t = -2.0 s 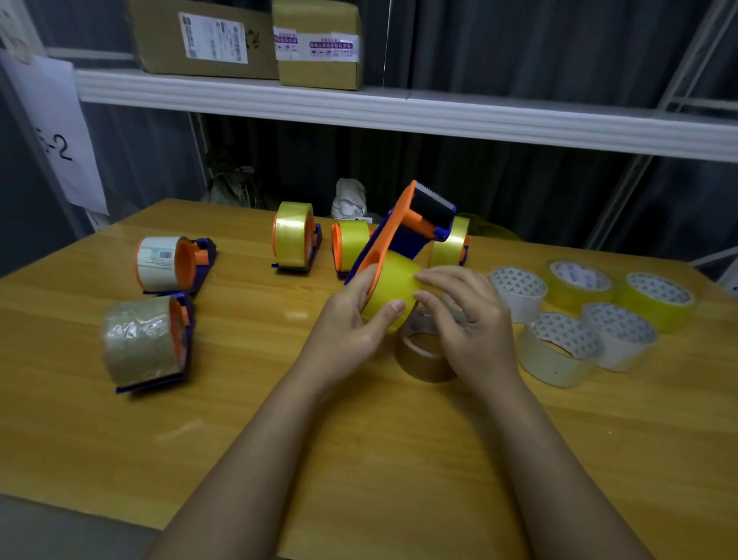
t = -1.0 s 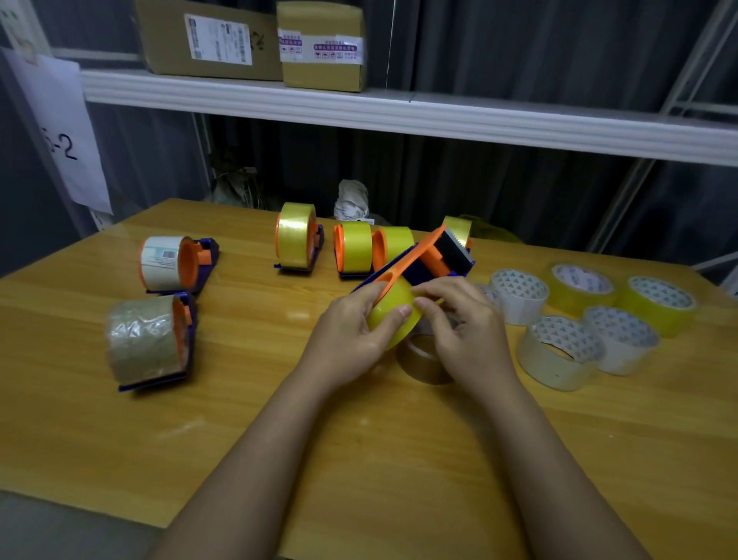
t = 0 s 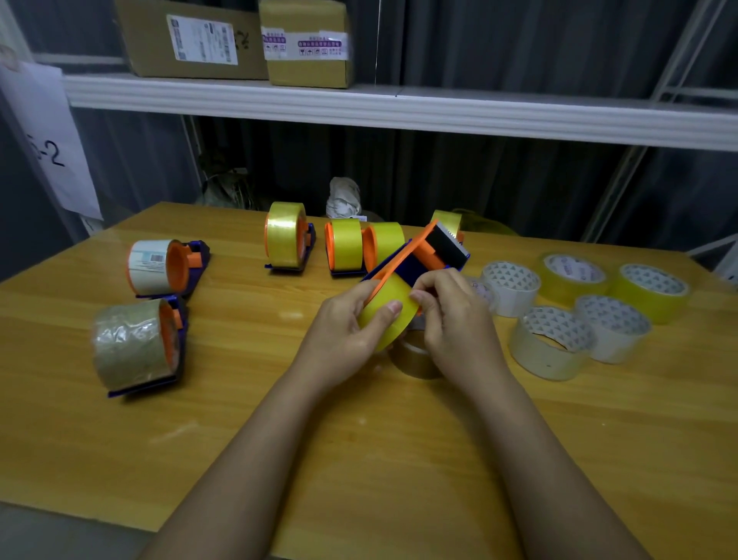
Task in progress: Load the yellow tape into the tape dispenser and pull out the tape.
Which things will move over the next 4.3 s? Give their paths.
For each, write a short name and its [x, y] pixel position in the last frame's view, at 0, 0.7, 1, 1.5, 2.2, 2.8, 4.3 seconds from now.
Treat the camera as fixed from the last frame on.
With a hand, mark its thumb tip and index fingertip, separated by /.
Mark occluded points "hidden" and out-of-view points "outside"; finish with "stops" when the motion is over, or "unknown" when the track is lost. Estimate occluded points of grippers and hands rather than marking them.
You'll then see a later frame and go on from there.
orange and blue dispenser with yellow tape: [401, 284] [400, 288] [407, 290] [399, 288] [411, 293] [406, 292] [381, 290]
left hand: [399, 303]/[405, 290] [403, 306]/[407, 289] [411, 312]/[411, 290] [407, 307]/[410, 292] [414, 315]/[409, 309] [406, 320]/[401, 316] [384, 289]/[374, 293]
right hand: [417, 289]/[412, 293] [411, 291]/[404, 287] [424, 291]/[416, 292] [405, 293]/[398, 283] [433, 284]/[426, 286] [452, 275]/[446, 275] [452, 254]/[447, 254]

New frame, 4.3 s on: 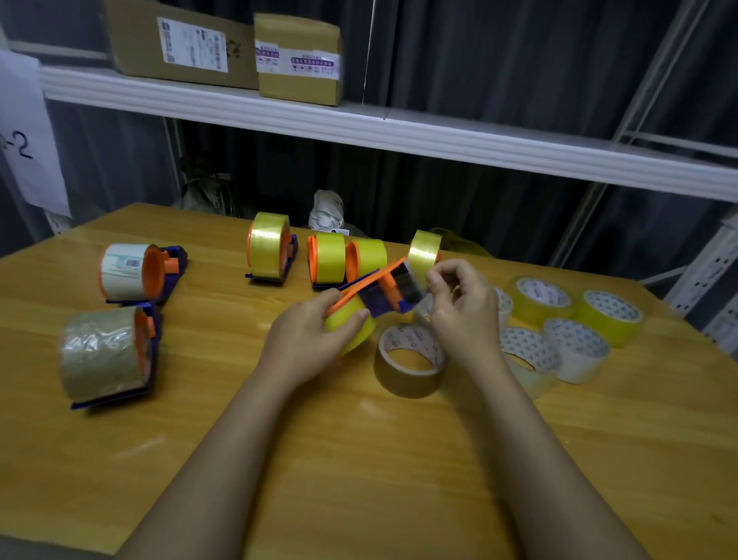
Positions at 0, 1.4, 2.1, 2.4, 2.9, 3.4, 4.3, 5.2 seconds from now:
orange and blue dispenser with yellow tape: [363, 307] [367, 310] [375, 324] [379, 324] [379, 325] [375, 319] [372, 320] [356, 314]
left hand: [367, 307]/[356, 310] [365, 301]/[352, 310] [370, 324]/[353, 325] [373, 322]/[356, 327] [370, 318]/[354, 332] [366, 312]/[359, 325] [353, 317]/[359, 314] [352, 300]/[331, 316]
right hand: [433, 275]/[429, 276] [455, 289]/[449, 293] [464, 284]/[459, 287] [466, 280]/[461, 282] [464, 275]/[458, 277] [464, 283]/[457, 285] [465, 285]/[456, 289] [459, 286]/[450, 286]

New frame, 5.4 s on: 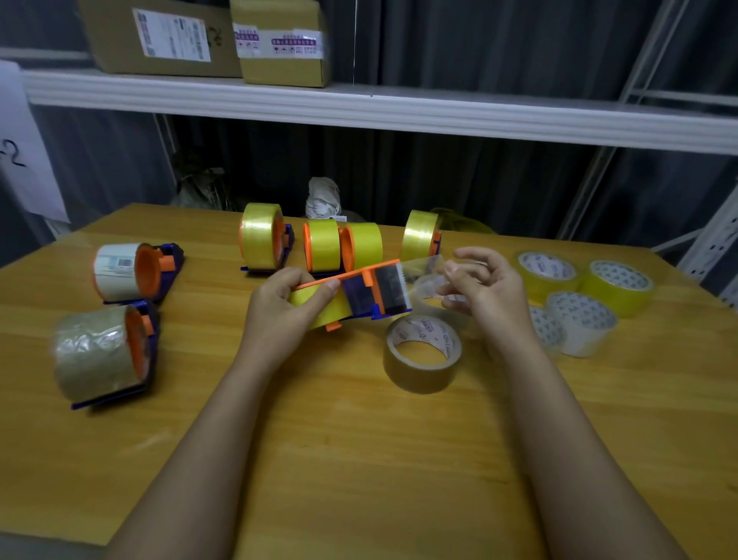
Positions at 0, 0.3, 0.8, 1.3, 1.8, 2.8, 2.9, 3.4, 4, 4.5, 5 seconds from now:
orange and blue dispenser with yellow tape: [343, 296] [327, 283] [340, 284] [343, 288] [344, 287] [349, 288] [349, 285] [350, 280] [350, 283] [339, 271] [350, 248]
left hand: [335, 280]/[320, 299] [312, 267]/[304, 289] [326, 267]/[313, 288] [330, 273]/[319, 294] [332, 274]/[322, 294] [333, 271]/[324, 290] [333, 270]/[326, 290] [325, 264]/[322, 289] [327, 259]/[325, 286] [301, 246]/[318, 280] [331, 252]/[339, 253]
right hand: [448, 262]/[453, 249] [498, 259]/[494, 249] [426, 259]/[412, 265] [417, 266]/[404, 271] [425, 261]/[423, 260] [414, 267]/[407, 266] [414, 264]/[405, 264] [411, 267]/[390, 281] [421, 259]/[404, 247] [390, 285]/[396, 245] [327, 298]/[374, 229]

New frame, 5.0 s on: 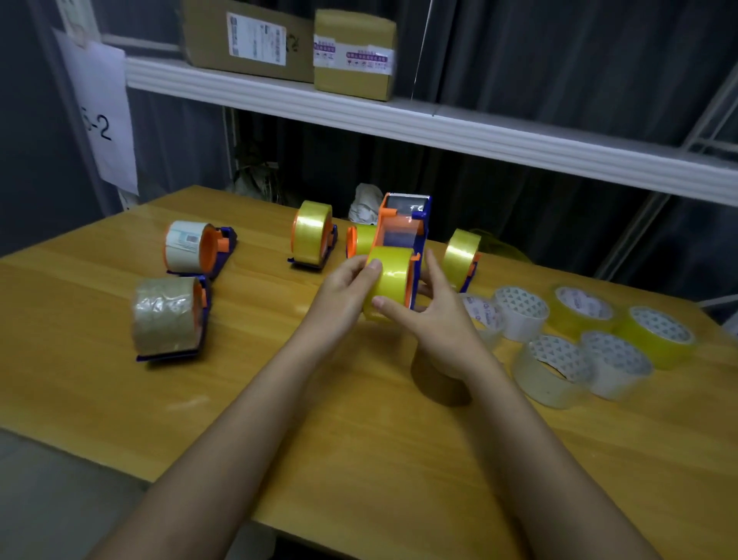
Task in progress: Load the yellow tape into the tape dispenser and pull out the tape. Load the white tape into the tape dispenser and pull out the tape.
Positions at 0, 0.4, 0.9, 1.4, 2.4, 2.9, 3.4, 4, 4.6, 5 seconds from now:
orange and blue dispenser with yellow tape: [395, 256] [324, 238] [231, 188] [267, 230] stops
orange and blue tape dispenser: [212, 249] [212, 249] [212, 249] [212, 249] [181, 231] [304, 218] [398, 296] stops
white tape roll with barcode label: [184, 247] [184, 247] [184, 247] [179, 232] [166, 199] [271, 168] [375, 260] [387, 262] [387, 278] [387, 284]
left hand: [381, 257]/[385, 259] [305, 218]/[319, 227] [220, 156]/[229, 172] [265, 201]/[256, 202] [182, 214]/[162, 210] [267, 174]/[275, 126] [371, 244]/[386, 220] [370, 249]/[381, 225] [366, 273]/[374, 238] [361, 281]/[371, 245]
right hand: [371, 299]/[421, 241] [315, 253]/[341, 226] [275, 170]/[269, 173] [304, 179]/[290, 180] [286, 238]/[271, 237] [318, 188]/[325, 138] [399, 272]/[401, 234] [391, 285]/[409, 240] [395, 296]/[409, 257] [396, 298]/[407, 262]

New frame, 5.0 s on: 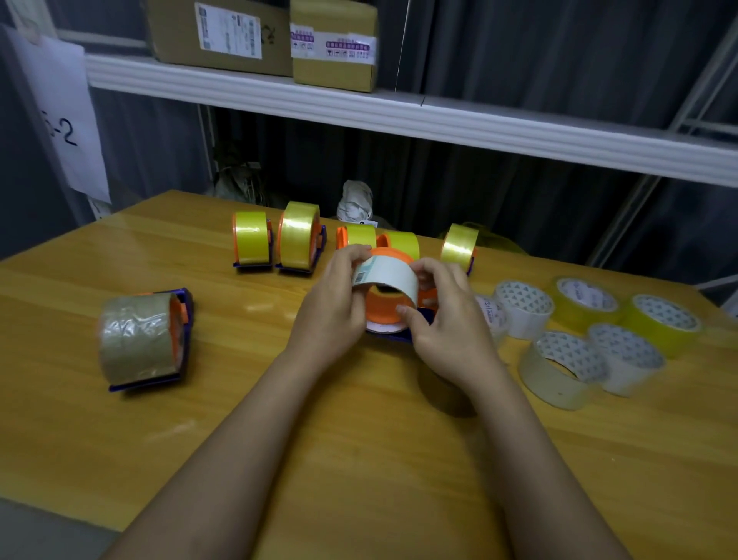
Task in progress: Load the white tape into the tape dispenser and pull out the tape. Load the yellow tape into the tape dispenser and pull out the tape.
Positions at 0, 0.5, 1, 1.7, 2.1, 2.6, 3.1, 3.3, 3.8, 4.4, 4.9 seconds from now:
orange and blue tape dispenser: [394, 304] [415, 273] [407, 256] [404, 255] [400, 250] [393, 246] [406, 199] [434, 176] [495, 167] [583, 188] [587, 208]
white tape roll with barcode label: [386, 289] [395, 303] [400, 294] [406, 303] [402, 297] [409, 288] [501, 257] [526, 242] [505, 253] [512, 270] [512, 270]
yellow tape roll: [661, 324] [661, 324] [661, 324] [661, 324] [661, 324] [661, 324] [661, 324] [661, 324] [661, 324] [659, 316] [689, 278]
left hand: [358, 286]/[367, 247] [374, 251]/[388, 263] [373, 259]/[398, 265] [377, 261]/[399, 303] [372, 252]/[398, 292] [359, 234]/[390, 261] [385, 182]/[393, 231] [431, 160]/[433, 208] [496, 154]/[486, 191] [586, 170]/[568, 212] [591, 184]/[581, 228]
right hand: [397, 303]/[407, 263] [433, 293]/[421, 262] [413, 274]/[418, 240] [387, 290]/[408, 261] [386, 286]/[405, 256] [389, 295]/[419, 245] [489, 237]/[512, 224] [508, 231]/[538, 207] [485, 256]/[511, 228] [639, 314]/[653, 279] [645, 291]/[720, 256]

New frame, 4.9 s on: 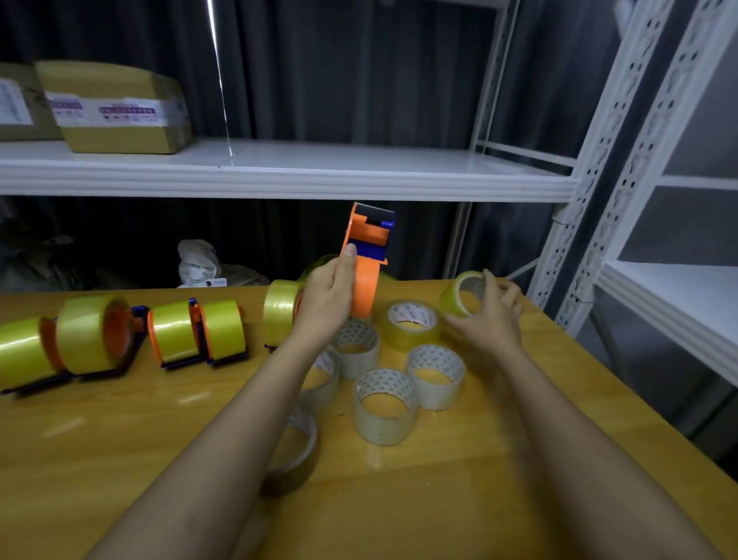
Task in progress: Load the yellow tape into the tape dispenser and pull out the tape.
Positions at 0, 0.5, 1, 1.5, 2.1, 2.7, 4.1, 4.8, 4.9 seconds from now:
orange and blue tape dispenser: [367, 257] [294, 287] [192, 340] [180, 349] [172, 358] [158, 355] [165, 361] [184, 370] [189, 372]
yellow tape roll: [466, 296] [367, 295] [227, 372] [213, 390] [198, 407] [193, 403] [193, 414] [198, 432] [207, 430]
brown tape roll: [288, 451] [288, 451] [288, 451] [288, 451] [288, 451] [288, 451] [340, 429] [320, 460] [320, 460]
left hand: [350, 243]/[356, 283] [268, 266]/[280, 314] [158, 336]/[198, 367] [147, 352]/[200, 384] [137, 360]/[197, 375] [199, 380]/[194, 398] [189, 375]/[195, 394] [170, 369]/[219, 397] [156, 378]/[220, 401]
right hand: [443, 311]/[488, 269] [346, 285]/[387, 261] [218, 370]/[264, 312] [202, 393]/[246, 331] [182, 395]/[227, 323] [196, 383]/[235, 309] [305, 432]/[321, 387] [204, 410]/[234, 344] [208, 405]/[233, 352]

